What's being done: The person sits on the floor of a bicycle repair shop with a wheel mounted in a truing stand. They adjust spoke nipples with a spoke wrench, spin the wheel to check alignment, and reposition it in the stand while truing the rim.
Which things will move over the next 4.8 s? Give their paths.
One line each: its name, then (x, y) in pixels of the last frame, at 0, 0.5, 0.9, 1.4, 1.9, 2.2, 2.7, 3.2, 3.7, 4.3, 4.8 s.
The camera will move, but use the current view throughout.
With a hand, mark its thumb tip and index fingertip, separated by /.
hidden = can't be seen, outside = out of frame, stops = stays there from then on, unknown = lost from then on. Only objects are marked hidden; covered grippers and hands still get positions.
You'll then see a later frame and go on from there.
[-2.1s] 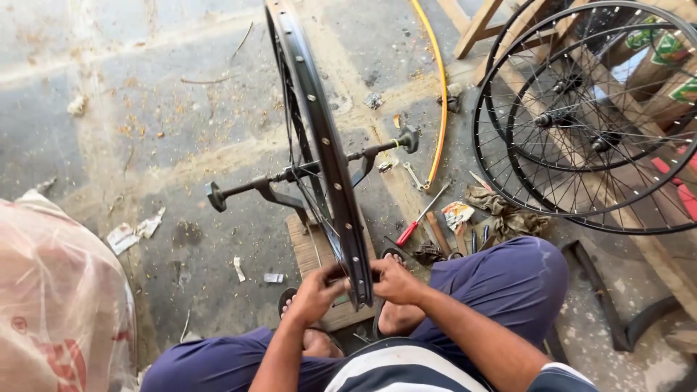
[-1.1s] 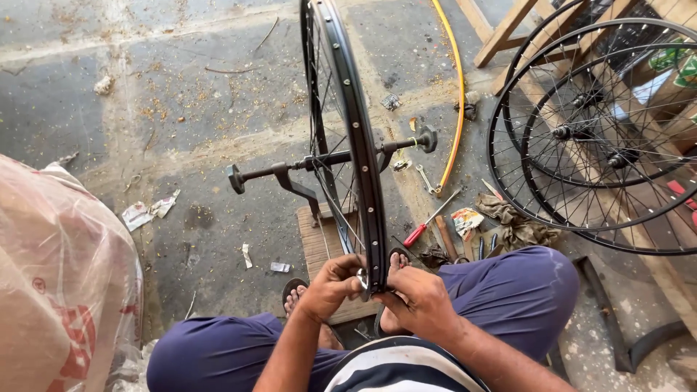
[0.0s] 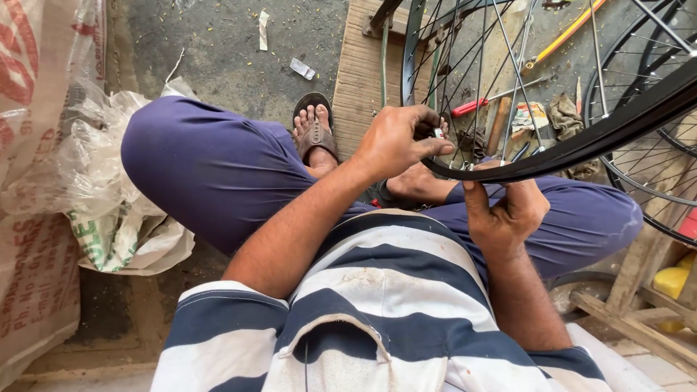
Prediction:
black spoked bicycle wheel: (534, 54) outside outside outside outside (548, 59) outside outside outside outside outside
small round metal spoke wrench: (438, 133) (438, 132) (458, 144) (425, 139) (429, 129) (429, 129) (422, 126) (402, 120) (382, 115) hidden hidden
left hand: (443, 149)/(434, 126) (450, 140)/(433, 124) (440, 149)/(461, 131) (437, 138)/(435, 123) (433, 125)/(432, 118) (439, 137)/(433, 116) (424, 136)/(424, 114) (404, 113)/(403, 98) (400, 119)/(392, 107) (370, 105)/(380, 96) (410, 118)/(424, 95)
right hand: (467, 171)/(480, 166) (439, 165)/(441, 160) (469, 173)/(474, 161) (440, 168)/(448, 156) (456, 175)/(464, 163) (472, 179)/(480, 170) (465, 180)/(472, 165) (417, 160)/(427, 153) (413, 170)/(427, 162) (474, 166)/(481, 153) (488, 159)/(504, 142)

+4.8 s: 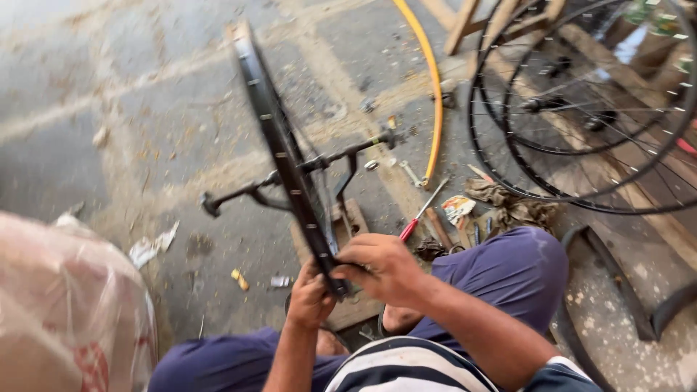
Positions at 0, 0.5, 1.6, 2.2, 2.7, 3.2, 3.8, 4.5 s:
black spoked bicycle wheel: (289, 169) (338, 154) (297, 167) (345, 212) (345, 196) (300, 167) (284, 168) (288, 168)
small round metal spoke wrench: hidden hidden hidden (352, 264) (359, 271) (347, 275) (333, 281) (334, 282)
left hand: (323, 274)/(328, 255) (365, 277)/(349, 260) (338, 278)/(341, 269) (357, 269)/(352, 259) (362, 278)/(355, 264) (341, 288)/(342, 277) (340, 270)/(327, 264) (335, 274)/(333, 271)
right hand: (339, 275)/(341, 261) (374, 303)/(361, 286) (352, 298)/(356, 290) (370, 288)/(365, 279) (370, 286)/(367, 277) (359, 301)/(363, 289) (352, 301)/(360, 298) (347, 301)/(362, 298)

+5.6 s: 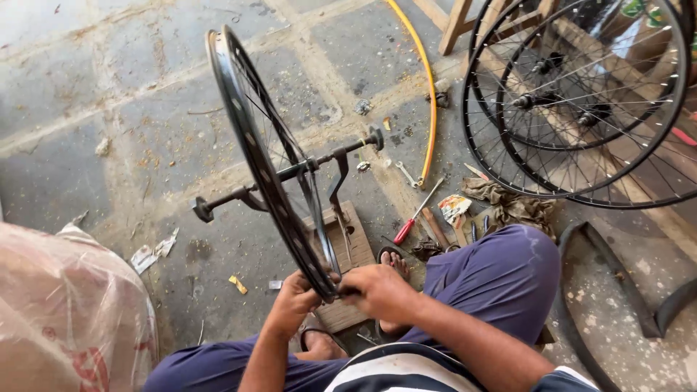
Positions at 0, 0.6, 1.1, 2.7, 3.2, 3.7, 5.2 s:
black spoked bicycle wheel: (278, 172) (293, 170) (296, 169) (271, 171) (265, 173) (260, 174) (368, 217)
left hand: (327, 283)/(329, 268) (321, 260)/(324, 249) (327, 263)/(326, 252) (340, 278)/(327, 274) (333, 279)/(319, 274) (325, 286)/(318, 276) (343, 316)/(337, 297)
right hand: (343, 303)/(341, 292) (341, 268)/(334, 258) (338, 278)/(330, 265) unknown

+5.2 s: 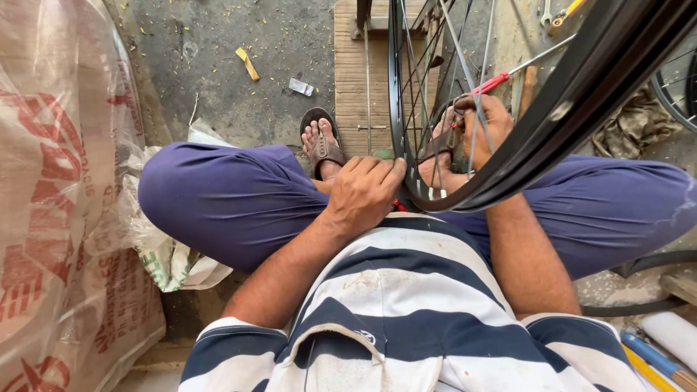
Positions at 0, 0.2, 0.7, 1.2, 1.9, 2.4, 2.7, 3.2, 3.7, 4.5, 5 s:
black spoked bicycle wheel: (512, 71) (517, 73) (508, 59) (527, 14) outside outside outside outside outside outside (494, 45)
small round metal spoke wrench: (457, 115) (458, 115) (447, 105) (415, 102) hidden hidden hidden hidden (393, 140) (389, 107) (412, 136)
left hand: (401, 183)/(405, 162) (409, 202)/(408, 181) (409, 190)/(404, 171) (406, 83)/(403, 73) (391, 118)/(388, 102) (411, 126)/(393, 110) (398, 121)/(389, 107) (401, 116)/(390, 113) (391, 142)/(411, 117) (390, 116)/(408, 89) (422, 142)/(422, 126)
right hand: (470, 110)/(462, 105) (468, 107)/(461, 102) (453, 109)/(452, 90) (418, 110)/(415, 89) (407, 145)/(416, 132) (519, 89)/(540, 43) unknown

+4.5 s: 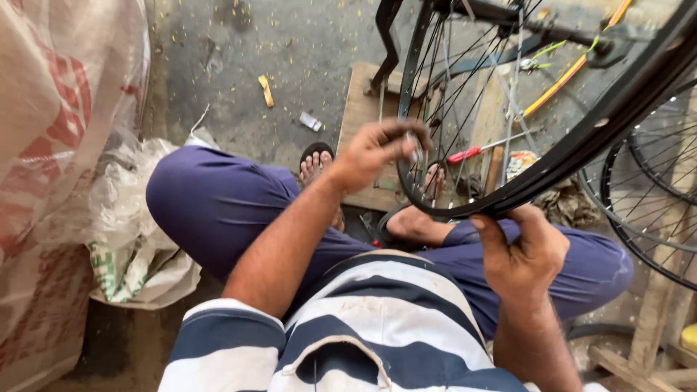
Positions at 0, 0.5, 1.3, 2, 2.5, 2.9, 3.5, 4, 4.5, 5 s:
black spoked bicycle wheel: (523, 65) (504, 117) (466, 3) (467, 6) (472, 11) (489, 7) (457, 2) (438, 2) (486, 8) outside
small round metal spoke wrench: (414, 148) (422, 180) hidden hidden hidden (406, 186) (426, 177) (441, 171) (432, 170) (429, 170)
left hand: (416, 154)/(430, 137) (432, 185)/(429, 173) (394, 169)/(390, 156) (413, 177)/(406, 159) (420, 183)/(408, 170) (412, 184)/(427, 167) (396, 143)/(394, 123) (394, 154)/(397, 130) (420, 122)/(415, 111) (444, 209)/(447, 192)
right hand: (476, 208)/(493, 202) (430, 211)/(432, 201) (410, 205)/(421, 206) (411, 209)/(422, 207) (412, 210)/(422, 208) (425, 218)/(434, 209) (411, 183)/(409, 161) (433, 175)/(437, 161) (424, 176)/(430, 163) (425, 176)/(430, 164)

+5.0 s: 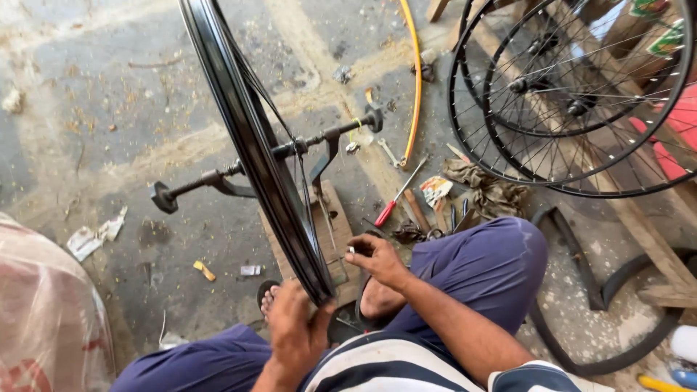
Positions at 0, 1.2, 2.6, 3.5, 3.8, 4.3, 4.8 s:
black spoked bicycle wheel: (259, 152) (354, 218) (349, 214) (347, 216) (347, 216) (347, 213) (320, 147)
small round metal spoke wrench: (351, 250) (362, 250) (366, 260) (356, 256) (357, 258) (359, 255) hidden
left hand: (331, 295)/(322, 282) (336, 313)/(326, 295) (333, 312)/(320, 293) (335, 311)/(323, 293) (334, 309)/(325, 292) (335, 309)/(327, 292) (316, 244)/(310, 240)
right hand: (349, 257)/(350, 244) (359, 257)/(360, 244) (361, 253)/(356, 248) (353, 252)/(352, 252) (353, 253)/(353, 256) (353, 249)/(352, 249) (327, 249)/(321, 240)

